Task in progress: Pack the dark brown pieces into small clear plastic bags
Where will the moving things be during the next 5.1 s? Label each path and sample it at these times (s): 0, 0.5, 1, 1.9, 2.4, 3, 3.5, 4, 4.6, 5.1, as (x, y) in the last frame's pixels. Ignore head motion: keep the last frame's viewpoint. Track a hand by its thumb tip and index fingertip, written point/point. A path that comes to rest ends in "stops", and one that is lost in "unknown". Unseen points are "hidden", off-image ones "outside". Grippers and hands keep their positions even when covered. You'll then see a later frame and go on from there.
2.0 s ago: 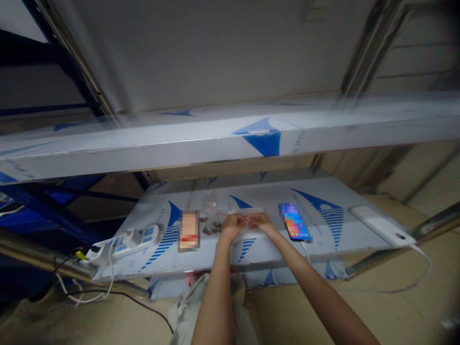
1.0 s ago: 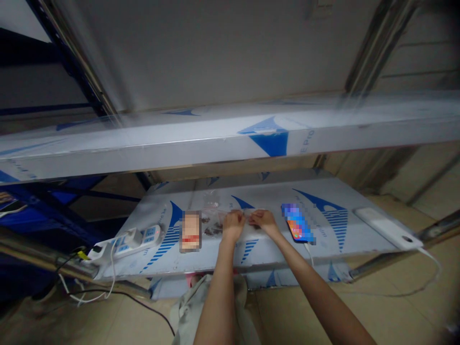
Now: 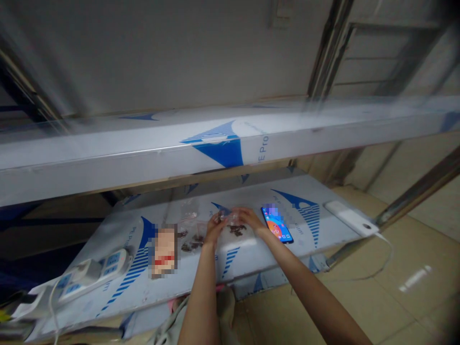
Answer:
small clear plastic bag: (229, 219) (232, 216) (234, 222) (232, 229) (224, 240) (214, 244) (199, 230) (187, 219) stops
small clear plastic bag: hidden hidden hidden hidden hidden hidden hidden hidden (196, 234) (219, 235)
left hand: (228, 218)/(223, 212) (228, 215)/(224, 209) (230, 226)/(230, 223) (223, 231)/(225, 230) (219, 234)/(221, 234) (214, 239)/(214, 237) (191, 229)/(190, 226) (197, 240)/(189, 235) (199, 232)/(194, 231) (218, 236)/(224, 238)
right hand: (239, 214)/(233, 211) (240, 219)/(239, 219) (241, 221)/(239, 222) (240, 226)/(239, 228) (233, 229)/(232, 230) (220, 238)/(220, 239) (204, 224)/(204, 224) (193, 211)/(195, 208) (199, 228)/(200, 232) (221, 227)/(220, 227)

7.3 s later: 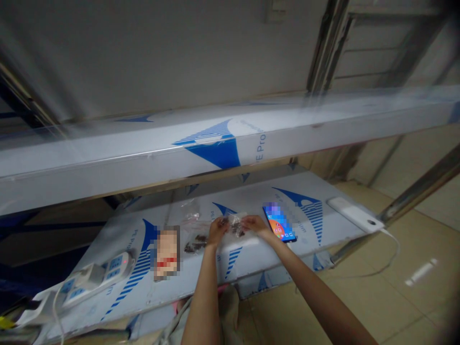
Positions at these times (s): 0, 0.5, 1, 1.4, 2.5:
small clear plastic bag: (235, 224) (232, 219) (235, 222) (236, 222) (235, 239)
left hand: (230, 222)/(230, 222) (229, 218)/(229, 210) (231, 226)/(231, 222) (231, 225)/(231, 223) (228, 236)/(231, 236)
right hand: (241, 223)/(241, 224) (241, 221)/(240, 222) (241, 221)/(240, 222) (242, 221)/(240, 222) (243, 231)/(241, 234)

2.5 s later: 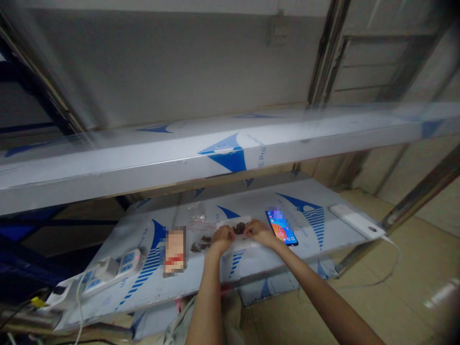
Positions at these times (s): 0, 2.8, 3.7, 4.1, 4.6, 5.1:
small clear plastic bag: hidden (210, 235) (234, 235) (233, 235) (237, 237) (239, 236)
left hand: (232, 236)/(235, 237) (210, 237)/(210, 227) (239, 234)/(237, 234) (232, 232)/(236, 231) (237, 235)/(239, 234) (236, 233)/(240, 235)
right hand: (246, 233)/(245, 236) (210, 227)/(209, 229) (237, 224)/(234, 228) (239, 223)/(232, 228) (238, 229)/(237, 232) (238, 229)/(236, 231)

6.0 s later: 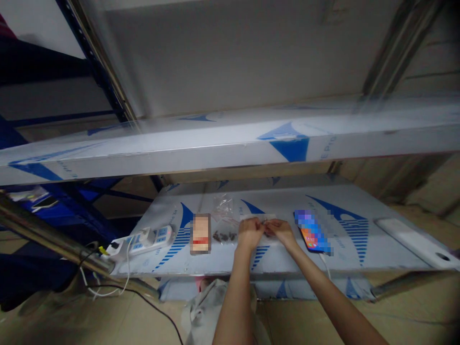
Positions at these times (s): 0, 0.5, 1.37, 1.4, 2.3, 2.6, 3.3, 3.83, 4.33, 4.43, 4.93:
small clear plastic bag: (264, 229) (262, 224) (260, 214) (259, 213) (262, 220) (263, 220) (265, 230) (264, 230) (243, 225) (238, 214) (225, 208)
left hand: (260, 225)/(261, 228) (263, 224)/(261, 218) (259, 210)/(254, 205) (258, 209)/(254, 204) (259, 221)/(260, 220) (261, 220)/(261, 219) (259, 231)/(260, 225) (258, 237)/(260, 236) (232, 221)/(232, 222) (231, 226)/(225, 224) (229, 234)/(224, 229)

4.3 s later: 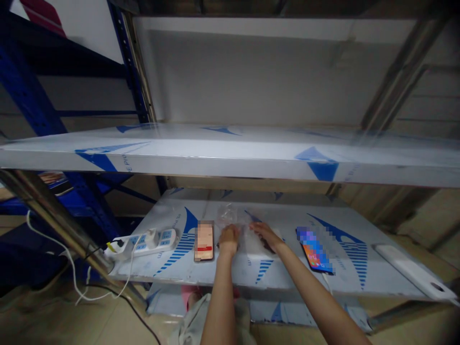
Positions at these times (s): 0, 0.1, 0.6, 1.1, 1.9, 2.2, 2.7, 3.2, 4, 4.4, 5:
small clear plastic bag: (247, 237) (243, 225) (229, 218) stops
small clear plastic bag: hidden hidden (231, 237) (237, 236) (266, 238) (273, 242) (272, 242) (277, 242) (272, 236) (269, 230) (266, 228)
left hand: (239, 231)/(238, 232) (237, 236)/(230, 234) (234, 244)/(229, 239) (235, 228)/(236, 233) (267, 231)/(268, 235) (270, 234)/(272, 237) (270, 236)/(271, 237) (272, 238)/(274, 240) (269, 227)/(264, 223) (266, 229)/(263, 227) (267, 224)/(265, 218)
right hand: (253, 227)/(250, 228) (247, 220)/(244, 218) (234, 227)/(235, 228) (239, 230)/(236, 232) (272, 236)/(266, 236) (277, 236)/(270, 236) (276, 235)/(270, 236) (281, 234)/(275, 236) (280, 230)/(272, 228) (281, 228)/(275, 227) (272, 235)/(271, 234)

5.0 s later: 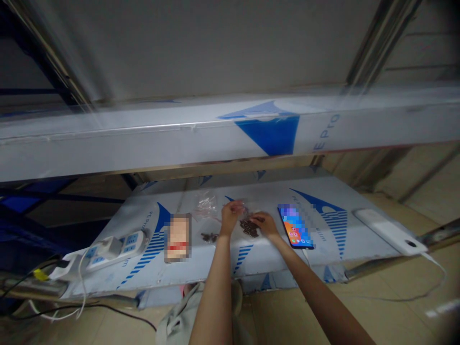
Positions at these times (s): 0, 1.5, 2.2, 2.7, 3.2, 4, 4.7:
small clear plastic bag: (244, 213) (245, 224) (231, 234) (217, 229) (204, 212) (204, 206) (204, 206)
small clear plastic bag: hidden hidden hidden hidden hidden (216, 225) (236, 224)
left hand: (244, 209)/(242, 203) (238, 227)/(239, 226) (230, 241)/(228, 240) (212, 222)/(214, 222) (210, 236)/(209, 225) (215, 222)/(216, 222) (234, 218)/(238, 218)
right hand: (251, 219)/(251, 218) (251, 223)/(251, 224) (232, 241)/(235, 242) (223, 223)/(221, 224) (208, 198)/(210, 198) (222, 213)/(222, 216) (242, 224)/(239, 220)

